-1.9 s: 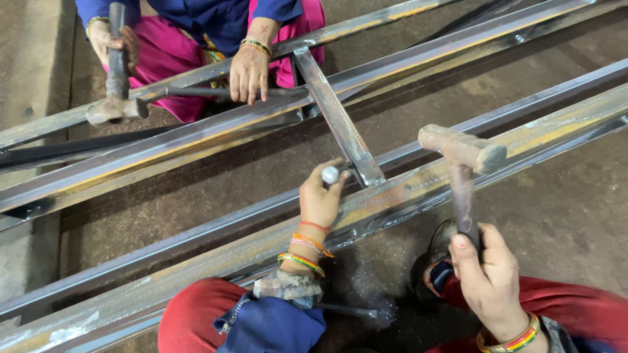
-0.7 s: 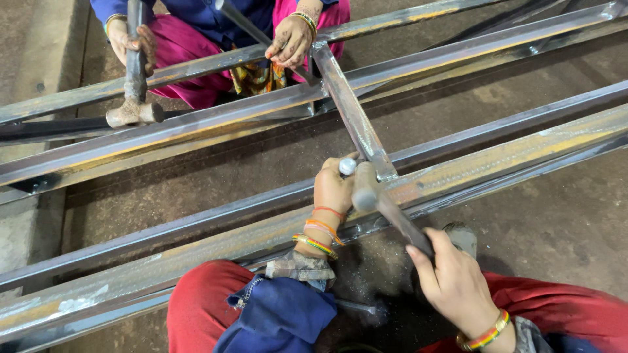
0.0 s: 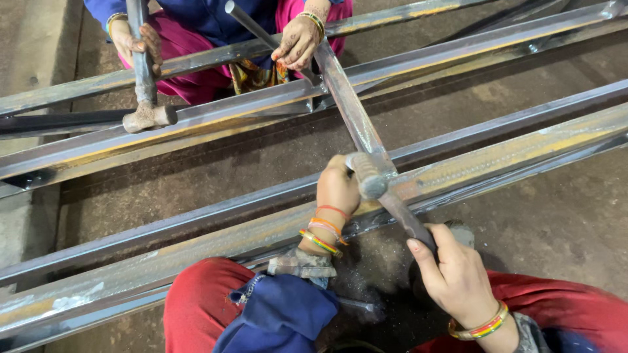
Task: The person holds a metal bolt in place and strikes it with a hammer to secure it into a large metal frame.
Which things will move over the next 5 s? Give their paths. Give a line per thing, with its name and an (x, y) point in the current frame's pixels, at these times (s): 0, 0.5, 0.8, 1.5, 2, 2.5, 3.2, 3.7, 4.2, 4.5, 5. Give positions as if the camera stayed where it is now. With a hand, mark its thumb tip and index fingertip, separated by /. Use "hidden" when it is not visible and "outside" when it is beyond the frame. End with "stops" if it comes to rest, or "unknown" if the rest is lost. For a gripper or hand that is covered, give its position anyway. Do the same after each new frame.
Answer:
T-shaped metal hammer: (392, 204) (387, 213) (376, 227) (377, 220) (381, 201) (382, 196) (389, 216) (388, 206) (396, 203) (380, 234) (352, 248)
long steel bolt-like chisel: (350, 165) (338, 159) (335, 160) (347, 165) (347, 161) (345, 162) (354, 164) (344, 165) (348, 168) (338, 164) (340, 158)
left hand: (360, 166)/(355, 160) (352, 156)/(341, 152) (349, 155)/(338, 152) (359, 168)/(350, 159) (356, 161)/(358, 155) (361, 160)/(355, 155) (366, 170)/(357, 160) (357, 166)/(352, 157) (359, 172)/(355, 161) (354, 158)/(344, 154) (355, 155)/(345, 152)
right hand: (414, 242)/(422, 235) (411, 251)/(416, 240) (402, 262)/(408, 250) (401, 259)/(406, 246) (406, 240)/(419, 238) (405, 233)/(420, 234) (407, 245)/(419, 236) (407, 240)/(424, 242) (412, 239)/(423, 243) (403, 261)/(413, 251) (383, 275)/(396, 263)

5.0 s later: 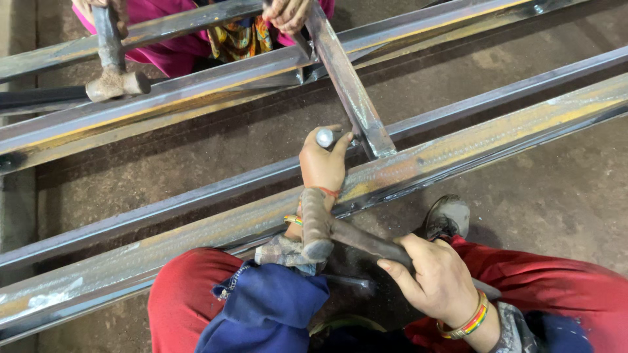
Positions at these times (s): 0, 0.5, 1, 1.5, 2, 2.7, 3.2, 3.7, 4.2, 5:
T-shaped metal hammer: (348, 235) (364, 185) (375, 212) (373, 215) (389, 226) (362, 247) (366, 195) (372, 241) (379, 239) (376, 255)
long steel bolt-like chisel: (333, 138) (340, 135) (333, 140) (339, 141) (345, 145) (336, 144) (347, 147) (339, 146) (341, 151) (345, 150)
left hand: (349, 134)/(338, 130) (346, 139)/(349, 136) (346, 141)/(337, 132) (350, 142)/(345, 133) (355, 149)/(351, 135) (347, 145)/(341, 134) (356, 152)/(352, 141) (350, 149)/(345, 135) (352, 153)/(348, 139) (354, 155)/(351, 140)
right hand: (382, 264)/(395, 250) (389, 223)/(408, 225) (396, 244)/(405, 235) (396, 247)/(404, 236) (410, 250)/(419, 233) (392, 273)/(405, 249) (387, 237)/(400, 232) (397, 271)/(408, 246) (400, 257)/(411, 243) (399, 268)/(414, 249)

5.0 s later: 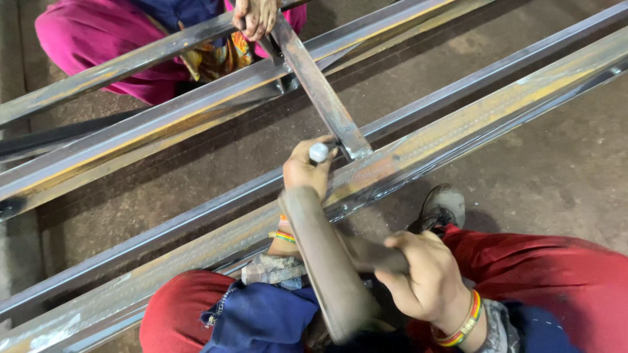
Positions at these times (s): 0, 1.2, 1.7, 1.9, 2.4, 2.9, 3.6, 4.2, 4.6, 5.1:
T-shaped metal hammer: (357, 253) (340, 250) (347, 277) (343, 194) (343, 231) (356, 239) (345, 265) (361, 172) (352, 181) (346, 182)
left hand: (334, 154)/(330, 139) (334, 151)/(328, 136) (337, 153)/(330, 140) (339, 154)/(333, 141) (335, 153)/(328, 140) (334, 152)/(321, 144) (336, 147)/(329, 135) (332, 151)/(327, 139) (326, 142)/(330, 138) (338, 152)/(330, 139)
right hand: (380, 264)/(394, 243) (370, 269)/(384, 247) (364, 278)/(384, 253) (369, 232)/(384, 221) (364, 266)/(364, 249) (376, 262)/(386, 233) (371, 281)/(381, 253) (382, 209)/(399, 208) (373, 215)/(390, 208) (374, 220)/(391, 219)

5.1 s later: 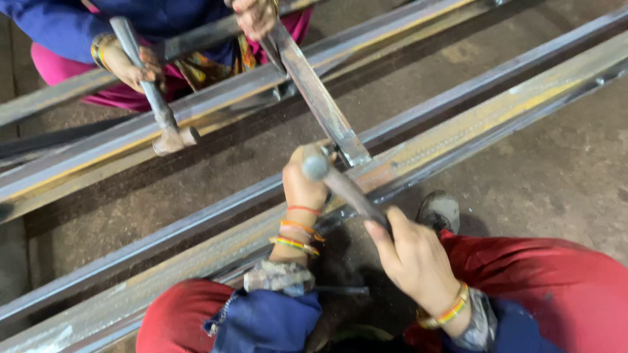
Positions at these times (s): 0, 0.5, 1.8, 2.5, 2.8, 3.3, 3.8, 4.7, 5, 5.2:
T-shaped metal hammer: (343, 187) (359, 201) (525, 65) (414, 48) (395, 63) (323, 82) (317, 107) (351, 99) (443, 7) (349, 81)
long steel bolt-like chisel: (329, 150) (334, 149) (305, 141) (317, 139) (324, 138) (327, 125) (331, 121) (333, 121) (335, 118) (333, 124)
left hand: (335, 158)/(328, 144) (332, 156)/(330, 137) (314, 138)/(307, 130) (327, 141)/(315, 129) (333, 142)/(325, 130) (332, 135)/(325, 123) (335, 132)/(330, 122) (338, 129)/(331, 118) (340, 130)/(334, 125) (339, 132)/(330, 122)
right hand: (371, 226)/(387, 225) (382, 241)/(394, 228) (499, 106)/(496, 118) (403, 108)/(405, 114) (385, 126)/(393, 104) (346, 126)/(344, 90) (349, 126)/(347, 90) (391, 126)/(393, 93) (432, 88)/(436, 61) (380, 115)/(386, 82)

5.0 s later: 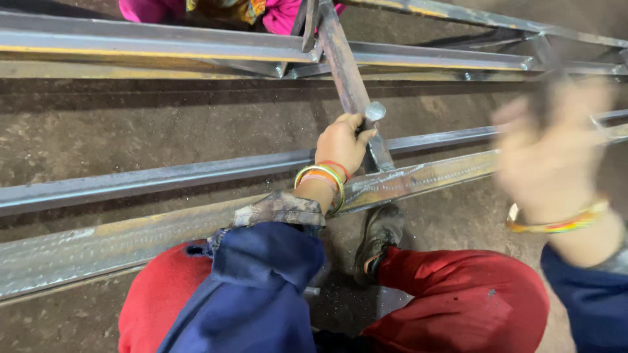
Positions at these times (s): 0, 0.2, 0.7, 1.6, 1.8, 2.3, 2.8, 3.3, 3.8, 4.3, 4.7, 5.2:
T-shaped metal hammer: (546, 74) (440, 94) (465, 104) (471, 124) (466, 128) (437, 138) (452, 85) (492, 88) (460, 117) (451, 120) (444, 127) (441, 129)
long steel bolt-like chisel: (370, 120) (369, 125) (358, 133) (336, 111) (339, 112) (341, 113) (352, 118) (345, 113) (345, 119) (341, 122) (337, 120) (333, 119)
left hand: (372, 133)/(365, 126) (373, 134)/(365, 121) (362, 139)/(358, 128) (346, 113)/(336, 107) (349, 116)/(339, 105) (354, 122)/(342, 106) (359, 127)/(352, 112) (356, 119)/(344, 106) (357, 123)/(346, 110) (352, 125)/(347, 116) (349, 122)/(345, 113) (345, 124)/(342, 114)
right hand: (502, 131)/(511, 111) (459, 136)/(475, 109) (470, 151)/(490, 122) (448, 166)/(458, 149) (445, 169)/(456, 152) (425, 178)/(436, 158) (442, 132)/(463, 98) (472, 136)/(488, 112) (450, 159)/(462, 135) (448, 166)/(462, 141) (443, 170)/(459, 145) (443, 171)/(457, 147)

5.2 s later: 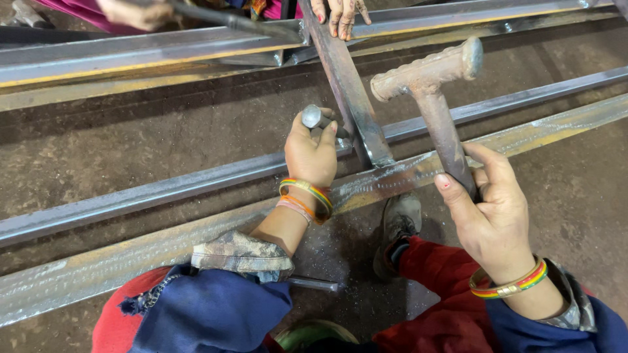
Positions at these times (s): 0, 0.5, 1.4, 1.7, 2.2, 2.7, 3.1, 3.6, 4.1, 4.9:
T-shaped metal hammer: (440, 127) (418, 132) (444, 110) (442, 120) (405, 136) (418, 126) (409, 147) (425, 154) (425, 159) (420, 162)
long steel bolt-like chisel: (319, 122) (334, 133) (322, 126) (322, 127) (327, 126) (324, 131) (330, 126) (302, 135) (291, 146) (300, 155)
left hand: (333, 126)/(328, 115) (346, 137)/(341, 123) (333, 130)/(328, 119) (333, 129)/(328, 117) (341, 131)/(337, 117) (336, 127)/(329, 121) (339, 127)/(328, 119) (306, 134)/(288, 123) (294, 141)/(272, 143) (295, 149)/(272, 155)
right hand: (442, 181)/(462, 148) (422, 177)/(448, 128) (442, 165)/(469, 117) (445, 179)/(467, 132) (410, 174)/(429, 135) (431, 174)/(454, 123) (430, 192)/(455, 139) (448, 200)/(475, 146) (453, 206)/(482, 152) (454, 205)/(481, 154)

